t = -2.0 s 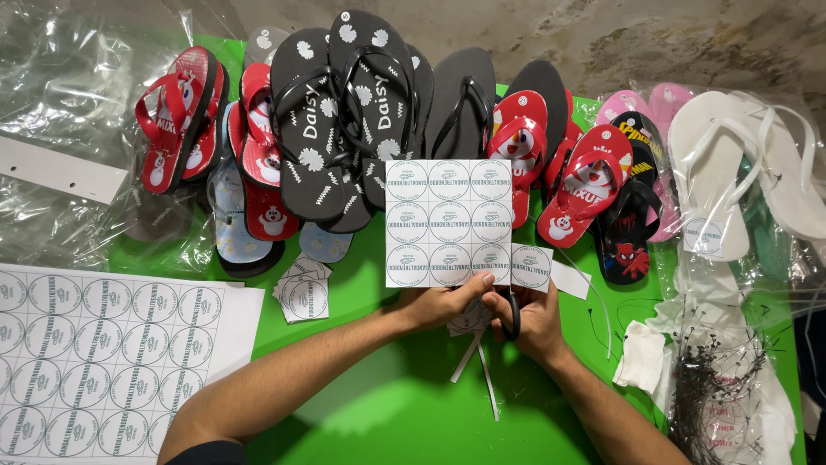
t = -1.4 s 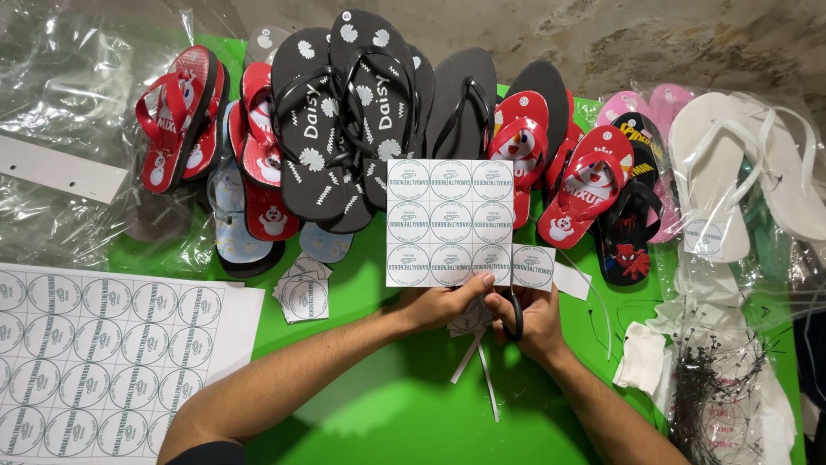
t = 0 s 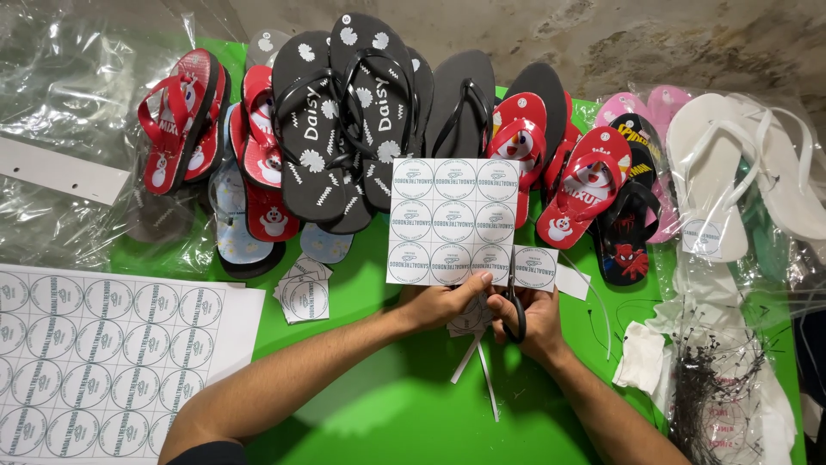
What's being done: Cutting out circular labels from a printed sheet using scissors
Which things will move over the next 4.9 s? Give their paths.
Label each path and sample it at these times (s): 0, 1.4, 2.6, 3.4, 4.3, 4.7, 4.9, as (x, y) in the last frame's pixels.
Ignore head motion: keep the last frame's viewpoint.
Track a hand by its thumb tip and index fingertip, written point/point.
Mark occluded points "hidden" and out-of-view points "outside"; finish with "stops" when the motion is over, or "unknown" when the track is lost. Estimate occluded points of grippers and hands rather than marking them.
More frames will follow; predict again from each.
small printed label sheet: (453, 222) (425, 223) (475, 208) (483, 197) (495, 208) stops
black-handled scissors: (514, 305) (514, 339) (539, 285) (506, 315) stops
single square paper label: (534, 269) (490, 285) hidden hidden hidden hidden hidden
left hand: (498, 283)/(505, 283) (465, 275)/(448, 293) (470, 279)/(479, 287) (476, 259)/(468, 270) (485, 272)/(479, 269) stops
right hand: (489, 300)/(493, 294) (519, 341)/(457, 347) (506, 290)/(518, 254) (476, 328)/(479, 300) stops

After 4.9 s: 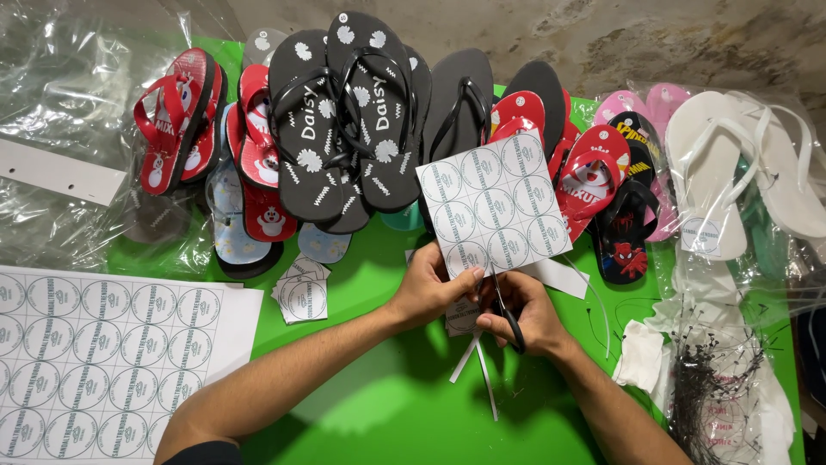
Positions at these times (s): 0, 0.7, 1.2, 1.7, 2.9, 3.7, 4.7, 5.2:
left hand: (484, 271)/(479, 269) (482, 269)/(476, 271) (480, 270)/(474, 270) (480, 269)/(475, 266) (478, 262)/(471, 288) (479, 264)/(469, 290) (478, 263)/(467, 289) (479, 256)/(473, 276)
right hand: (474, 321)/(478, 298) (476, 317)/(479, 295) (475, 316)/(479, 294) (474, 317)/(478, 292) (474, 324)/(480, 283) (475, 319)/(478, 286) (473, 319)/(479, 283) (472, 317)/(480, 279)

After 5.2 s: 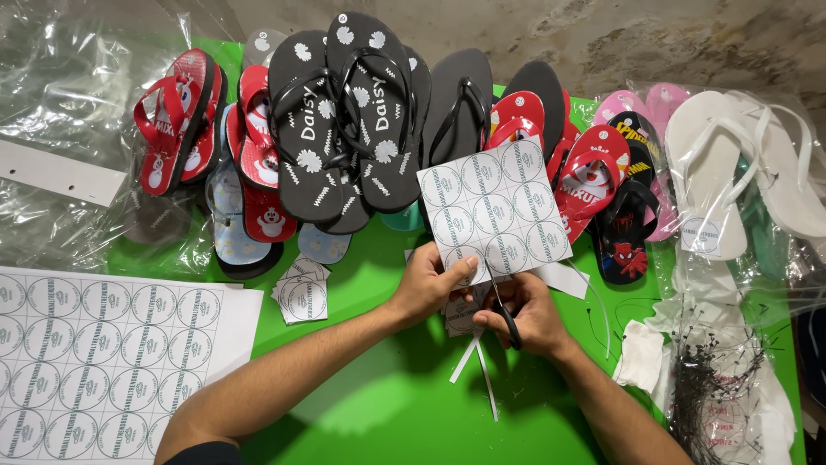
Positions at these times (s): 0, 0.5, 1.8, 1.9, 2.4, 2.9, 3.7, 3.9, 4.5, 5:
left hand: (479, 256)/(473, 276) (479, 261)/(474, 280) (479, 265)/(473, 286) (480, 264)/(472, 285) (474, 255)/(467, 268) (469, 246)/(469, 252) (471, 256)/(475, 259) stops
right hand: (472, 316)/(479, 279) (465, 316)/(478, 312) (465, 311)/(478, 317) (465, 312)/(478, 318) (469, 313)/(480, 315) (470, 315)/(481, 317) (470, 312)/(483, 314) (469, 312)/(482, 312) (469, 316)/(482, 319) (470, 314)/(485, 322)

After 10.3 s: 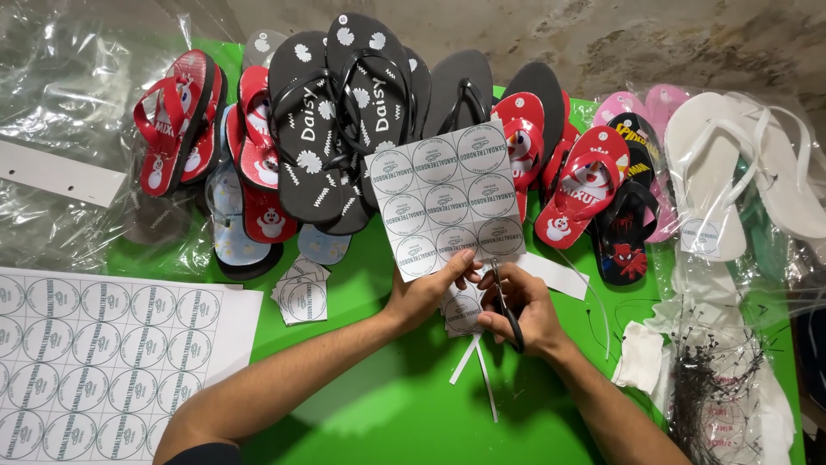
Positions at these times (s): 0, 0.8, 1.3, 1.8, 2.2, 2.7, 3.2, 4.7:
left hand: (466, 251)/(472, 265) (474, 259)/(471, 262) (480, 264)/(474, 266) (480, 264)/(474, 267) (481, 265)/(475, 269) (481, 265)/(475, 268) (482, 264)/(474, 264) (484, 257)/(475, 259)
right hand: (475, 319)/(479, 287) (473, 317)/(482, 271) (473, 316)/(482, 261) stops

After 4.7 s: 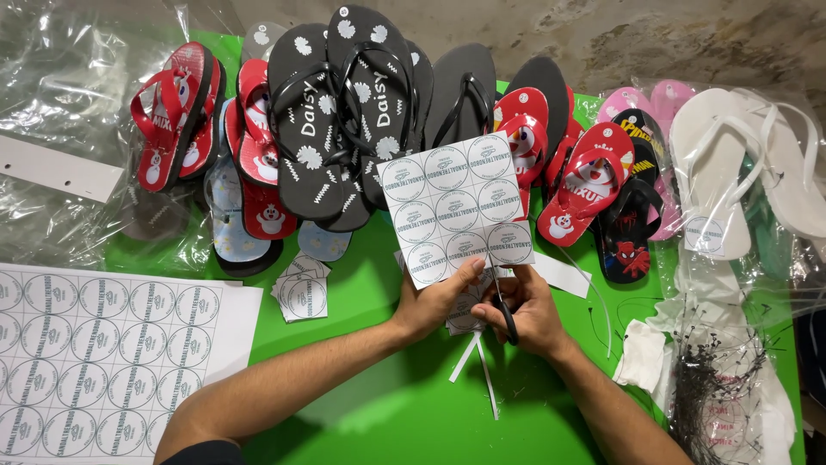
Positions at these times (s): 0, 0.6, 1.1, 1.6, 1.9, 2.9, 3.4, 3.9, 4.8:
small printed label sheet: (454, 209) (457, 214) (461, 218) (460, 219) (460, 218) (460, 217) (469, 225) stops
left hand: (486, 256)/(477, 258) (495, 252)/(486, 256) (499, 252)/(487, 256) (497, 251)/(485, 255) (498, 251)/(486, 257) (499, 257)/(487, 262) stops
right hand: (475, 310)/(488, 257) (476, 312)/(489, 253) (478, 311)/(489, 254) (478, 309)/(490, 255) (477, 309)/(489, 255) (477, 309)/(492, 254) (477, 306)/(483, 299) stops

